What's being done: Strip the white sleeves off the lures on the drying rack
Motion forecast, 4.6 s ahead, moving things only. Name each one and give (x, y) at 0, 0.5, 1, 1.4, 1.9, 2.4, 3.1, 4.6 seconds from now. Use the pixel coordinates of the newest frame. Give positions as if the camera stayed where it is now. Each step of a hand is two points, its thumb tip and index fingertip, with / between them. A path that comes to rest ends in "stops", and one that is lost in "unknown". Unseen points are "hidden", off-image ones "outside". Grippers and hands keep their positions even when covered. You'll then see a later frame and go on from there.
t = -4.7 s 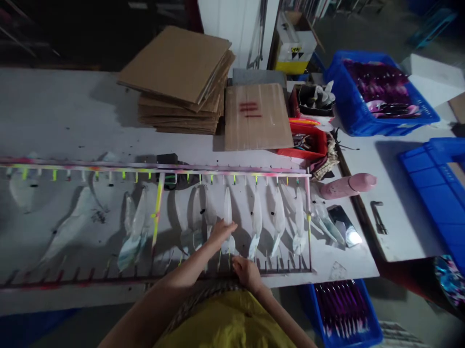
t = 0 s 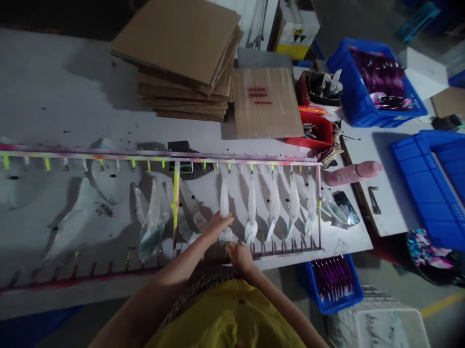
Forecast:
white fishing lure: (195, 213) (195, 213) (193, 207) (177, 223) (179, 225) (183, 225) (203, 208) (206, 211)
pink and yellow metal drying rack: (175, 213) (175, 213) (175, 213) (167, 214) (175, 212) (175, 212) (175, 212) (167, 223)
right hand: (229, 247)/(228, 252) (234, 248)/(228, 251) (234, 248)/(228, 250) (201, 256)/(204, 257) (202, 254)/(202, 255) (203, 251)/(202, 253) (210, 248)/(204, 249) (198, 251)/(200, 253)

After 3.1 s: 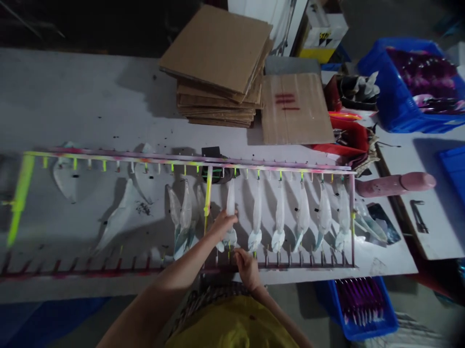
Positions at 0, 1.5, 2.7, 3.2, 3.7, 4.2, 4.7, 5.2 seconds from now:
white fishing lure: hidden (123, 221) (164, 231) (169, 225) (164, 235) (162, 237) (179, 219) hidden
pink and yellow metal drying rack: (206, 215) (202, 225) (206, 217) stops
left hand: (235, 220)/(237, 214) (116, 224)/(110, 215) (167, 241)/(168, 237) (172, 235)/(172, 231) (168, 237)/(171, 236) (162, 244)/(162, 239) (180, 233)/(181, 228) unknown
right hand: (238, 254)/(232, 254) (230, 256)/(230, 259) (189, 260)/(189, 260) (189, 260)/(187, 259) (187, 256)/(189, 259) (188, 257)/(189, 260) (184, 261)/(187, 262) (194, 254)/(188, 260)

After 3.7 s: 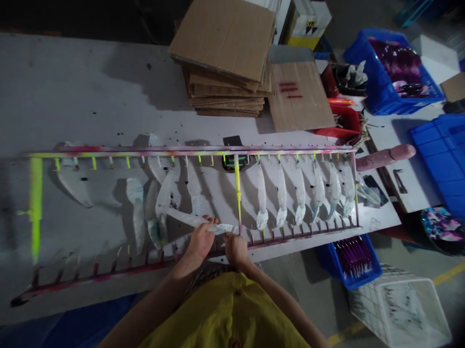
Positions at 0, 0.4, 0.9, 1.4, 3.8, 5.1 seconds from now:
white fishing lure: (200, 222) (199, 224) (212, 206) hidden (227, 203) (227, 203)
white fishing lure: (195, 190) (195, 190) (195, 190) (195, 190) (200, 203) (203, 205)
white fishing lure: (166, 198) (166, 198) (166, 198) (166, 198) (166, 198) (120, 222)
left hand: (210, 221)/(211, 221) (209, 227)/(206, 224) (224, 215)/(222, 212) unknown
right hand: (226, 238)/(226, 241) (227, 239)/(226, 241) (224, 242)/(226, 243) (232, 235)/(227, 241) (204, 242)/(204, 248) (171, 254)/(172, 253)

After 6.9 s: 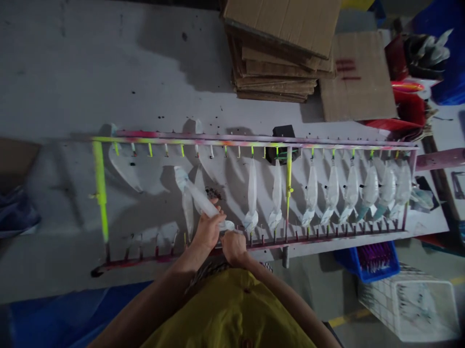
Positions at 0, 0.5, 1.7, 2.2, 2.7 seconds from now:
white fishing lure: (206, 206) (225, 195) hidden (227, 200) (227, 200)
white fishing lure: (201, 199) (201, 199) (201, 199) (201, 199) (176, 221)
white fishing lure: (186, 201) (186, 201) (186, 201) (178, 184) (151, 183)
right hand: (225, 238)/(224, 242) (226, 238)/(227, 241) (231, 236)/(229, 242) (233, 235)/(228, 238) (201, 247)/(199, 249)

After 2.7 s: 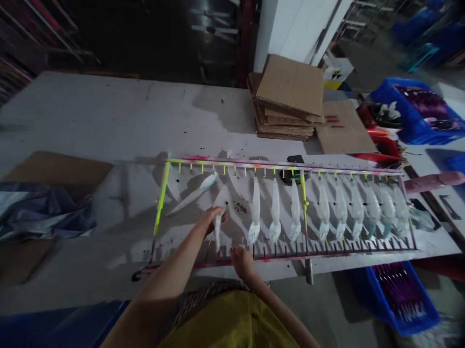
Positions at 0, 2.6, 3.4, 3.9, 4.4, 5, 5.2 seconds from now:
white fishing lure: (218, 222) (229, 217) (224, 221) (168, 232) (99, 244) stops
white fishing lure: (193, 194) (193, 194) (193, 194) (193, 194) (192, 195) (207, 227) (207, 240)
left hand: (227, 211)/(225, 211) (230, 213)/(228, 213) (221, 220)/(222, 221) unknown
right hand: (233, 253)/(230, 255) (232, 248)/(227, 251) (231, 254)/(227, 257) (230, 251)/(229, 257) (230, 253)/(232, 252) (230, 247)/(239, 229) unknown

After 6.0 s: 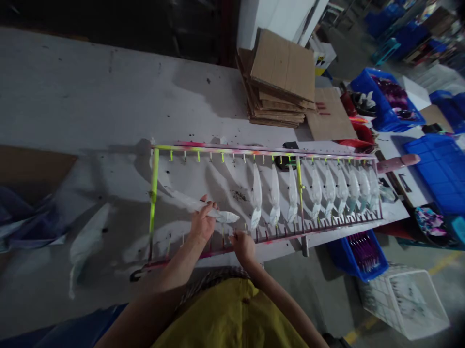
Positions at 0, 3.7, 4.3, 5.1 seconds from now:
white fishing lure: (202, 209) (237, 201) stops
white fishing lure: (234, 169) (159, 193) (190, 218) (209, 198)
left hand: (213, 204)/(207, 198) (177, 199)/(171, 193) (195, 210)/(191, 206) (215, 200)/(214, 199)
right hand: (233, 238)/(234, 241) (208, 244)/(207, 245) (208, 241)/(209, 243) (209, 238)/(209, 243)

